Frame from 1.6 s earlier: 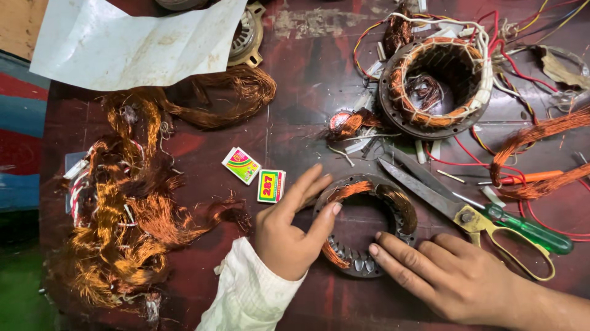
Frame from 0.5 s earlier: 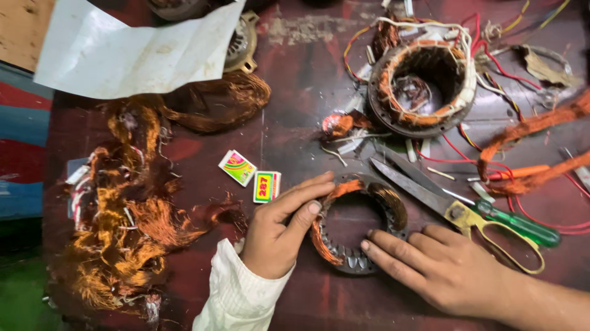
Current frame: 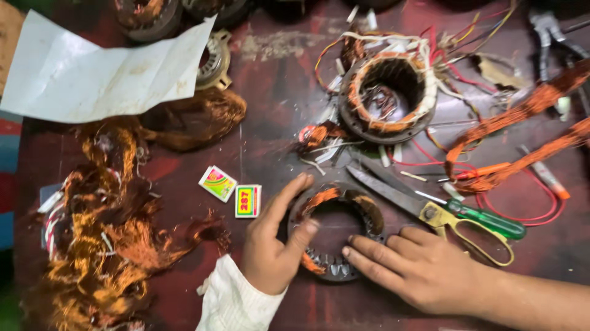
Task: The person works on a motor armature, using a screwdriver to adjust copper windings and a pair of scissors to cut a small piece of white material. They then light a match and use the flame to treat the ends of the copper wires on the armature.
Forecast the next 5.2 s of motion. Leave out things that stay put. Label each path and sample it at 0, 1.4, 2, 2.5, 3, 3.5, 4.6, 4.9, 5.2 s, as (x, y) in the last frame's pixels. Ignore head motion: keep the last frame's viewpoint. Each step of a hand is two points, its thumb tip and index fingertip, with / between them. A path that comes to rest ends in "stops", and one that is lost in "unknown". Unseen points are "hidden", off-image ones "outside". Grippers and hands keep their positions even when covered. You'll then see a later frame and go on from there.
green and yellow 287 matchbox: (247, 200) (247, 200) (247, 200) (222, 218) (353, 318) (293, 252) (283, 215) stops
thin white stick: (413, 176) (413, 176) (413, 176) (413, 176) (413, 176) (390, 198) hidden hidden (393, 195)
thin stator ring with partial copper windings: (336, 232) (333, 235) (330, 232) (327, 235) (319, 214) stops
left hand: (311, 217)/(303, 179) (238, 204)/(199, 171) (254, 227)/(244, 183) (243, 235)/(181, 198) (369, 308)/(336, 330) (320, 267)/(258, 239) (298, 231)/(265, 186) stops
right hand: (386, 277)/(351, 246) (388, 280)/(347, 252) (382, 277)/(344, 248) (378, 274)/(340, 246) (393, 263)/(364, 234) (396, 211)/(387, 186) (350, 197)/(366, 196) (379, 210)/(375, 190) (362, 230)/(369, 220)

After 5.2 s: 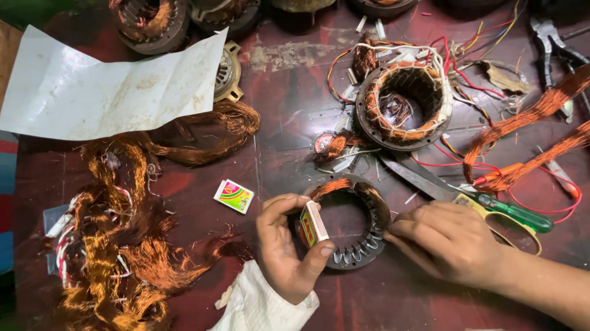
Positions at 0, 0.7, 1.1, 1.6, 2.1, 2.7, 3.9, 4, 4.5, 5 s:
green and yellow 287 matchbox: (312, 225) (410, 303) (409, 305) (406, 300) (375, 285) (382, 294) (388, 275) (394, 279) (384, 263) (389, 278)
left hand: (332, 243)/(292, 199) (409, 305)/(422, 322) outside/(385, 288) (413, 326)/(382, 297) (381, 311)/(346, 280) (381, 308)/(353, 280) (385, 299)/(375, 281) (385, 296)/(376, 283) (369, 279)/(360, 270) (387, 302)/(371, 296)
right hand: (390, 236)/(399, 225) (420, 323)/(417, 284) (427, 297)/(417, 276) (428, 282)/(410, 263) (431, 292)/(408, 255) (419, 299)/(420, 271) (426, 299)/(422, 251) (419, 298)/(427, 259) (416, 281)/(427, 243) (423, 284)/(418, 266)

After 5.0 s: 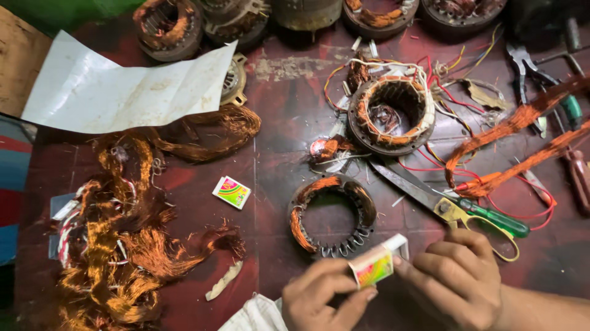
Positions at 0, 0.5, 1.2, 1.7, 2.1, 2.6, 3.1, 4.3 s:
green and yellow 287 matchbox: (374, 266) (359, 257) (390, 300) (376, 293) (372, 279) (369, 284) (382, 293) (381, 285)
left hand: (372, 289)/(357, 282) (352, 275)/(332, 265) (377, 309)/(389, 273) (375, 309)/(386, 269) (372, 313)/(376, 254) (387, 320)/(364, 268) (379, 327)/(371, 279) (380, 325)/(365, 285)
right hand: (406, 275)/(401, 254) (412, 289)/(426, 274) outside/(398, 326) (403, 310)/(404, 295) (409, 281)/(392, 258) (438, 270)/(437, 265) (427, 329)/(416, 310) (446, 284)/(435, 272)

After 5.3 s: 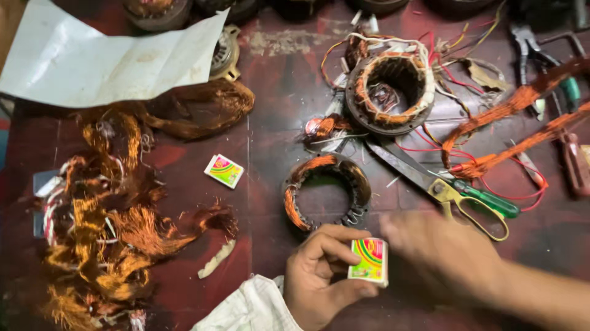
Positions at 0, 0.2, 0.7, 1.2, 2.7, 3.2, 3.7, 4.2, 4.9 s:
green and yellow 287 matchbox: (368, 260) (371, 276) (366, 256) (362, 265) (196, 146) (202, 144) stops
green and pink matchbox: (224, 171) (224, 171) (224, 171) (224, 171) (226, 173) (269, 208) (373, 263) (376, 274) (317, 225)
wooden matchstick: hidden hidden (409, 226) (382, 263) hidden hidden hidden hidden (415, 200)
left hand: (367, 297)/(354, 265) (375, 314)/(354, 265) (375, 291)/(347, 238) (378, 312)/(358, 254) (235, 185)/(209, 167) (277, 221)/(246, 171) (372, 302)/(363, 258) (377, 310)/(355, 283) (327, 257)/(301, 251)
right hand: (417, 265)/(399, 244) (439, 222)/(437, 214) (426, 220)/(416, 207) (404, 271)/(398, 259) (422, 224)/(422, 214) (420, 227)/(418, 214) (466, 308)/(449, 290) (445, 256)/(437, 245) (433, 199)/(428, 188)

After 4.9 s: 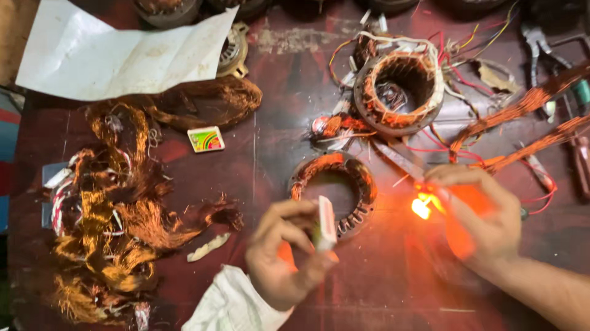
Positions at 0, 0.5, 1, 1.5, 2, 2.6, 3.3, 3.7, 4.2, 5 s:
green and pink matchbox: (324, 223) (307, 207) (313, 211) (316, 214) (315, 214) (318, 212) (327, 219) (326, 217) (326, 216) (291, 124)
wooden matchstick: (423, 202) (404, 206) (400, 208) (397, 208) (397, 206) (391, 144) (362, 124) (363, 134) (357, 134) (366, 132)
left hand: (334, 257)/(308, 249) (317, 233)/(300, 230) (323, 237)/(301, 236) (326, 240)/(306, 235) (325, 240)/(305, 235) (328, 237)/(305, 232) (335, 246)/(312, 240) (334, 245)/(311, 237) (334, 243)/(311, 237) (301, 133)/(302, 102)
right hand: (443, 202)/(438, 190) (421, 204)/(414, 198) (417, 207)/(410, 200) (412, 201)/(404, 196) (414, 200)/(406, 192) (411, 138)/(409, 130) (382, 130)/(386, 119) (384, 136)/(386, 127) (373, 135)/(376, 124) (387, 138)/(387, 129)

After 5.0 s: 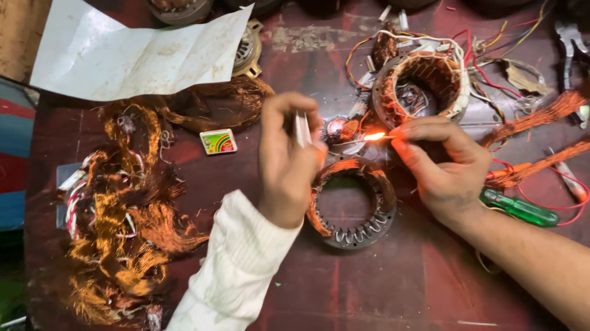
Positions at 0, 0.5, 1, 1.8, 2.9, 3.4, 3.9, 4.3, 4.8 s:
green and pink matchbox: (302, 131) (317, 128) (299, 113) (325, 119) hidden hidden hidden hidden hidden
wooden matchstick: (382, 137) (373, 146) (371, 144) (367, 150) (370, 129) (372, 120) (368, 129) (367, 145) (367, 148)
left hand: (314, 142)/(315, 109) (363, 122)/(358, 110) (330, 88)/(338, 97) (359, 110)/(364, 115) (319, 87)/(344, 104) (319, 91)/(337, 104) (318, 94)/(335, 106) (313, 91)/(333, 108) (318, 94)/(334, 109)
right hand: (404, 144)/(405, 134) (394, 150)/(395, 144) (392, 150)/(394, 145) (389, 157)/(390, 148) (392, 133)/(389, 126) (394, 127)/(392, 117) (387, 134)/(387, 124) (390, 144)/(391, 138) (389, 147)/(400, 132)

